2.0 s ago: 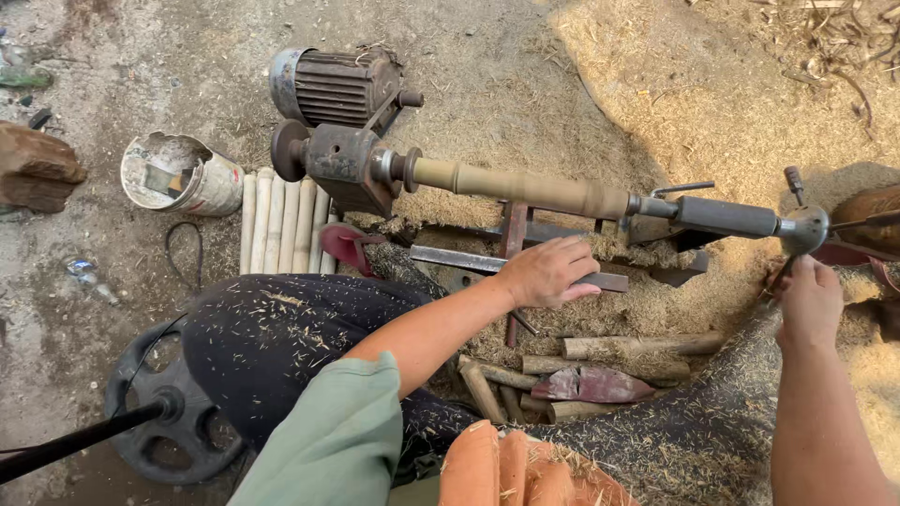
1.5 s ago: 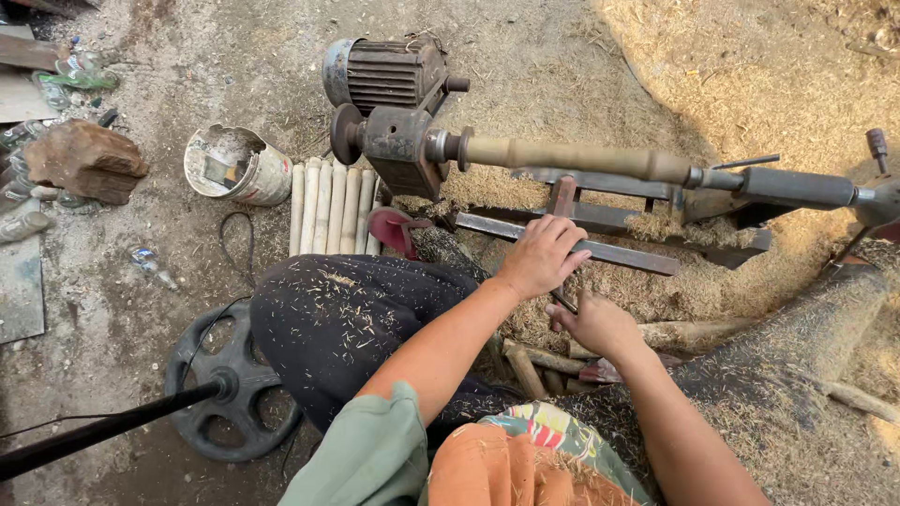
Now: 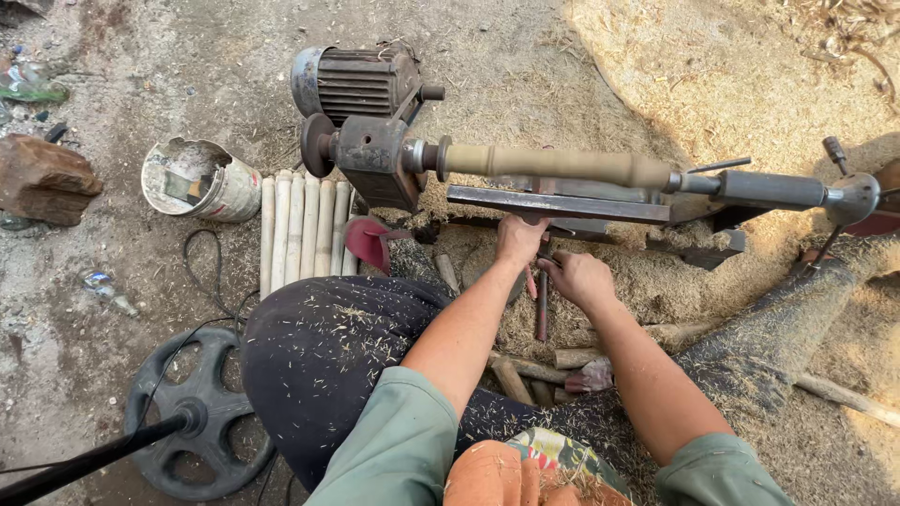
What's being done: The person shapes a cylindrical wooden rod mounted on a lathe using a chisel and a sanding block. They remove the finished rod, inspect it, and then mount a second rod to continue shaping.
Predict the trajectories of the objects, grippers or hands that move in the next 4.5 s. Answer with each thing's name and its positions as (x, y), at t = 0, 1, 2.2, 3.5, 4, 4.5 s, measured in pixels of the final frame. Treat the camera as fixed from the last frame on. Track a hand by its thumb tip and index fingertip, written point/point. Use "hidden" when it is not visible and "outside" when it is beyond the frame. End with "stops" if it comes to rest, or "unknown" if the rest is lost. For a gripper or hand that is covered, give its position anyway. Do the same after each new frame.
metal tool rest bar: (558, 205) (563, 190) (581, 200) stops
bent metal locking lever: (546, 259) (545, 232) (557, 252) (557, 252) (557, 252) hidden
round gray sharpening stone: hidden (491, 256) (509, 266) (486, 262) (510, 284) (516, 253)
red-handled chisel: hidden hidden hidden (555, 295) (567, 282) (565, 307)
left hand: (548, 218)/(542, 228) (540, 210)/(535, 211) (526, 267)/(507, 250) (478, 260)/(470, 264) (523, 270)/(510, 271) (485, 258)/(489, 239)
right hand: (542, 262)/(557, 259) (535, 242)/(542, 258) (533, 278)/(551, 284) (552, 303)/(549, 311) (565, 285)/(568, 287) (562, 311)/(568, 301)

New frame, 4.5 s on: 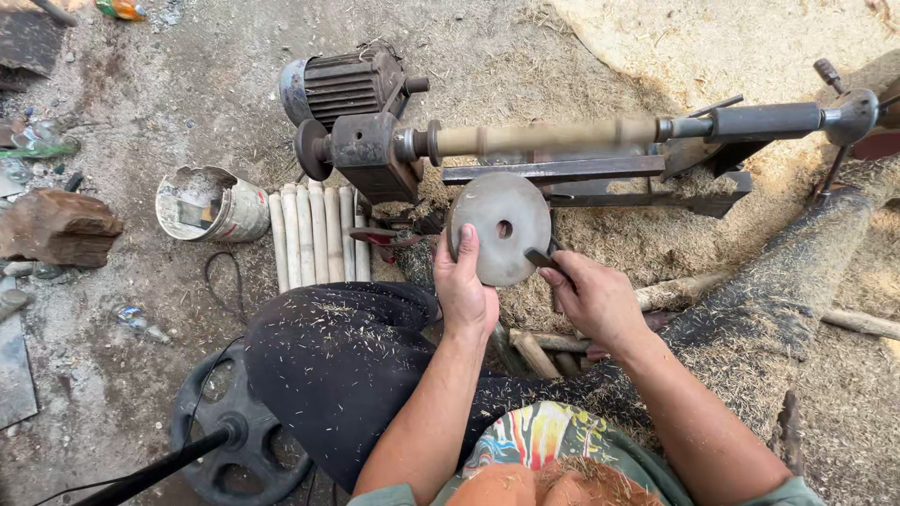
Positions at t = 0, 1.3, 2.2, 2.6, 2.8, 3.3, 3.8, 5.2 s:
round gray sharpening stone: (501, 229) (504, 211) stops
red-handled chisel: (551, 268) (556, 249) (545, 263) (558, 246) (569, 227) (567, 223) (596, 236) (557, 227)
left hand: (467, 231)/(470, 214) (476, 208)/(479, 191) (478, 214)/(485, 194) (480, 215)/(485, 195) (478, 215)/(482, 196) (475, 214)/(481, 197) (473, 220)/(479, 200) (475, 222)/(478, 204)
right hand: (548, 273)/(553, 263) (540, 256)/(553, 254) (542, 256)/(557, 251) (545, 259)/(556, 250) (548, 249)/(561, 244) (540, 250)/(555, 244) (608, 209)/(578, 221) (532, 252)/(547, 257)

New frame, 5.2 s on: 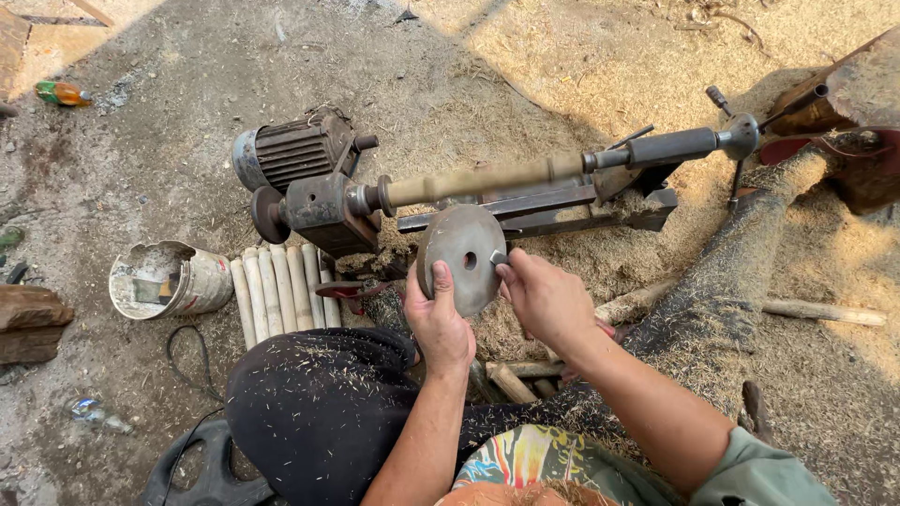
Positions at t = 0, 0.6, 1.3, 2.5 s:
red-handled chisel: (512, 267) (492, 318) (507, 282) (492, 299)

